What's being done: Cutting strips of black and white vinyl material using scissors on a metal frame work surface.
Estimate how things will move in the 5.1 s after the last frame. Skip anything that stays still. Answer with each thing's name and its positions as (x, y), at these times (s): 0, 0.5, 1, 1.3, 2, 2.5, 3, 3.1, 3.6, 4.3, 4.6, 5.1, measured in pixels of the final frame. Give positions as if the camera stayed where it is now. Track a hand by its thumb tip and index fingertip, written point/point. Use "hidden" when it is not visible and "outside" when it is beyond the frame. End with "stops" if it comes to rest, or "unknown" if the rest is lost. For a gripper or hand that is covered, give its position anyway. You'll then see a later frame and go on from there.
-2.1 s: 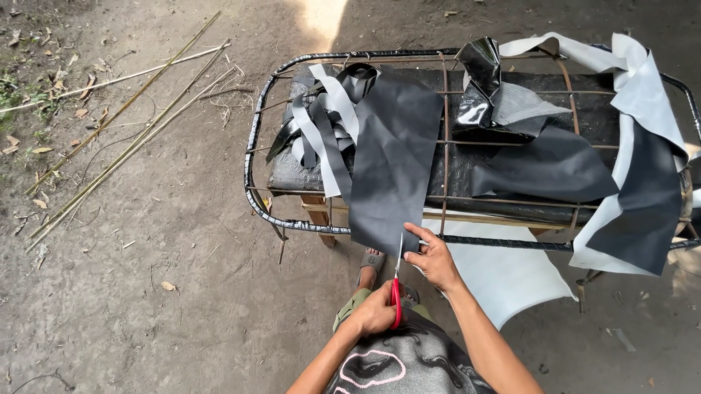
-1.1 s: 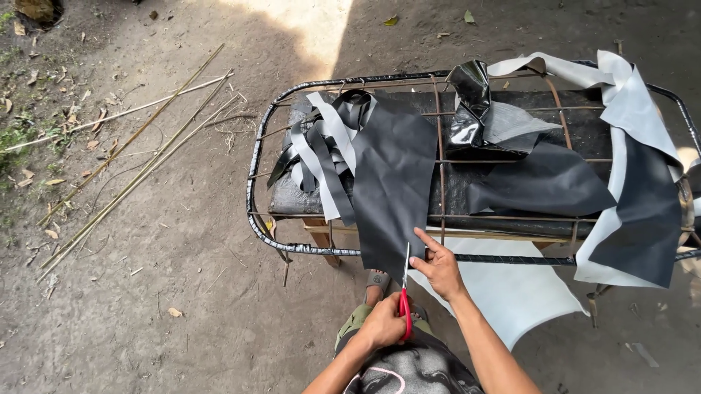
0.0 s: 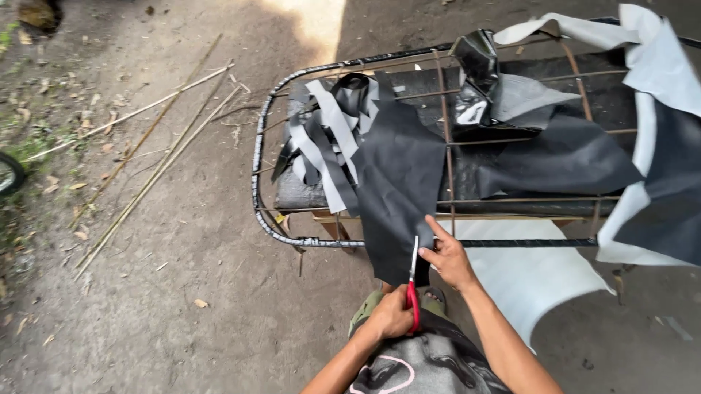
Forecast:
red-handled scissors: (412, 285) (411, 274) (413, 276) (416, 271) (417, 265) (415, 259) (416, 247) (416, 241) (419, 228) (423, 204) (423, 192) (414, 173)
left hand: (416, 309)/(418, 303) (423, 295)/(419, 289) (414, 302)/(417, 293) (413, 299)/(420, 292) (416, 292)/(420, 285) (416, 288)/(422, 281) (417, 270)/(423, 263) (418, 266)/(422, 260) (420, 252)/(430, 244) (424, 227)/(434, 217) (425, 214)/(436, 204) (427, 192)/(428, 185)
right hand: (420, 252)/(428, 217) (418, 265)/(425, 221) (420, 257)/(432, 216) (425, 254)/(429, 216) (426, 244)/(429, 209) (428, 231)/(429, 203) (426, 236)/(424, 193) (425, 236)/(424, 190) (429, 215)/(429, 175) (431, 196)/(435, 159) (434, 195)/(438, 157) (436, 188)/(444, 148)

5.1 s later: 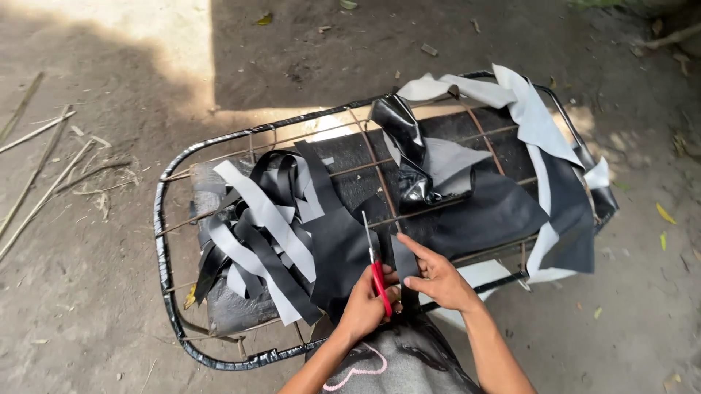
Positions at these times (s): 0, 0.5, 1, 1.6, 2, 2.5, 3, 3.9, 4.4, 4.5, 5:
red-handled scissors: (376, 265) (278, 263) (284, 288) (290, 321) (318, 320) (361, 334) (376, 316) (391, 315) (395, 322) (395, 318) (389, 317)
black vinyl sheet with white backing: (342, 258) (342, 258) (351, 263) (356, 240) (335, 193) (335, 193) (342, 197) (356, 214) (357, 218) (356, 217) (355, 223)
narrow black and white vinyl strip: (406, 265) (299, 264) (269, 273) stops
left hand: (397, 286)/(392, 273) (303, 278)/(292, 252) (310, 299)/(296, 285) (313, 335)/(295, 315) (330, 342)/(318, 321) (384, 357)/(370, 345) (387, 339)/(384, 331) (407, 343)/(401, 327) (403, 345)/(403, 344) (407, 344)/(406, 340) (401, 339)/(398, 333)
right hand: (404, 280)/(398, 233) (384, 261)/(386, 233) (371, 252)/(376, 261) (371, 162)/(370, 157) (366, 238)/(363, 212) (369, 247)/(385, 222) (375, 260)/(371, 227) (390, 288)/(378, 250) (389, 283)/(380, 248) (389, 283)/(379, 248) (388, 290)/(378, 253)

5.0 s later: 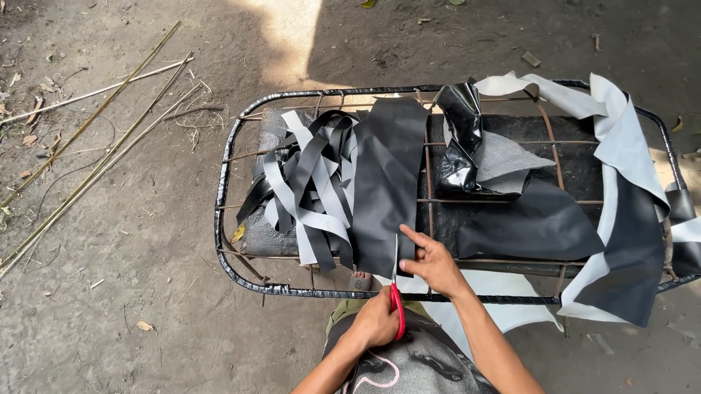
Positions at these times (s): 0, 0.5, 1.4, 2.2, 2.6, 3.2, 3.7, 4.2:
red-handled scissors: (394, 287) (397, 287) (396, 286) (390, 277) (398, 270) (407, 280) (411, 278) (418, 271)
left hand: (398, 309)/(398, 305) (407, 309)/(398, 312) (396, 318)/(403, 315) (390, 303)/(389, 302) (397, 293)/(395, 288) (407, 301)/(407, 297) (413, 300)/(416, 300) (426, 291)/(427, 290)
right hand: (401, 262)/(402, 226) (401, 270)/(405, 227) (403, 254)/(405, 224) (401, 247)/(408, 222) (404, 253)/(408, 216) (412, 253)/(412, 217) (414, 244)/(410, 214) (419, 233)/(415, 204)

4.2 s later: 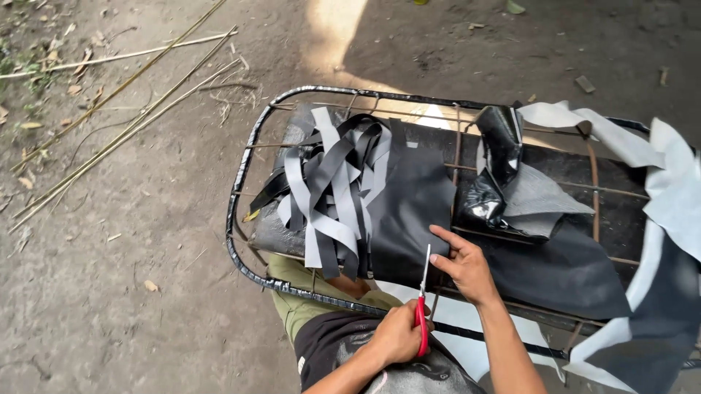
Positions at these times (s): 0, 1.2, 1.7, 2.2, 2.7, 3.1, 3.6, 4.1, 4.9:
red-handled scissors: (422, 299) (421, 270) (417, 272) (418, 272) (414, 268) (418, 268) (419, 264) (420, 257) (428, 241)
black vinyl sheet with white backing: (411, 217) (399, 226) (398, 234) (397, 240) (396, 237) (401, 234) (400, 239) (398, 242) (395, 236)
left hand: (426, 322)/(427, 320) (421, 297)/(427, 285) (418, 298)/(425, 285) (418, 298)/(424, 283) (417, 292)/(420, 286) (417, 290)/(420, 282) (418, 287)/(416, 284) (419, 281)/(424, 273) (429, 263)/(435, 257)
right hand: (430, 260)/(431, 228) (429, 238)/(429, 206) (430, 246)/(438, 197) (427, 250)/(437, 205) (427, 243)/(436, 204) (431, 242)/(442, 200) (429, 248)/(439, 204) (430, 251)/(440, 200) (437, 248)/(441, 195)

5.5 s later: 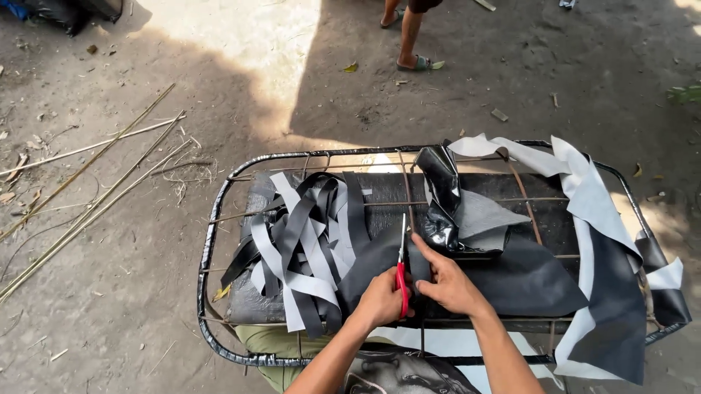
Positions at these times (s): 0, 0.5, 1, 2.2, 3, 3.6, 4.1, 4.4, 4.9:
red-handled scissors: (401, 266) (411, 293) (422, 293) (296, 284) (348, 275) (356, 261) (410, 308) (412, 312) (418, 316)
black vinyl sheet with white backing: (370, 268) (370, 268) (370, 268) (370, 268) (378, 281) (402, 229) (432, 211) (436, 216) (443, 229)
narrow black and white vinyl strip: (419, 268) (445, 273) (447, 282) (292, 263) stops
left hand: (409, 287)/(410, 285) (407, 316)/(407, 301) (414, 321)/(413, 308) (323, 294)/(312, 287) (371, 289)/(356, 274) (382, 275)/(369, 272) (426, 338)/(411, 325) (424, 342)/(416, 328) (431, 355)/(427, 330)
right hand: (420, 284)/(415, 231) (443, 260)/(463, 216) (443, 274)/(458, 221) (386, 302)/(402, 263) (392, 283)/(409, 240) (434, 244)/(433, 218) (456, 218)/(463, 185) (456, 231)/(461, 204) (443, 265)/(447, 233)

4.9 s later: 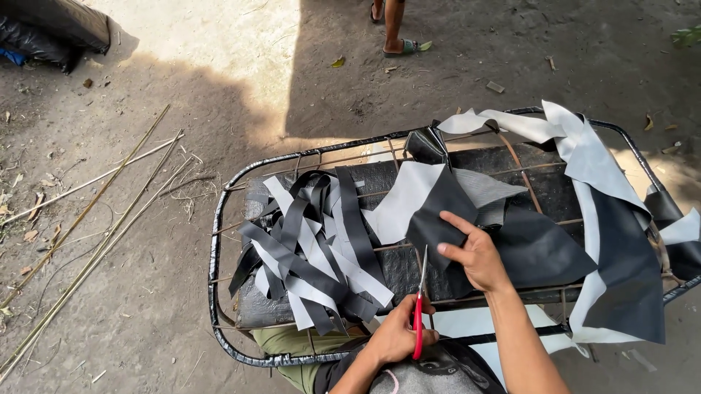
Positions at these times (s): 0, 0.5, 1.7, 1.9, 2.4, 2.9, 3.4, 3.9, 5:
red-handled scissors: (419, 300) (429, 302) (418, 303) (416, 306) (406, 299) (409, 302) (403, 299) (401, 301) (396, 299)
black vinyl sheet with white backing: (432, 210) (436, 210) (424, 217) (421, 218) (414, 216) (408, 217) (395, 227) (391, 236) (381, 252)
left hand: (436, 337)/(431, 313) (432, 337)/(433, 308) (425, 327)/(420, 314) (415, 326)/(412, 326) (405, 321)/(407, 315) (412, 320)/(406, 319) (407, 318)/(401, 320) (412, 320)/(400, 322) (407, 317)/(397, 319)
right hand: (439, 247)/(441, 213) (444, 259)/(445, 218) (428, 276)/(429, 230) (423, 277)/(425, 228) (417, 268)/(414, 224) (417, 268)/(414, 228) (410, 264)/(407, 224) (404, 270)/(399, 229) (397, 271)/(390, 233)

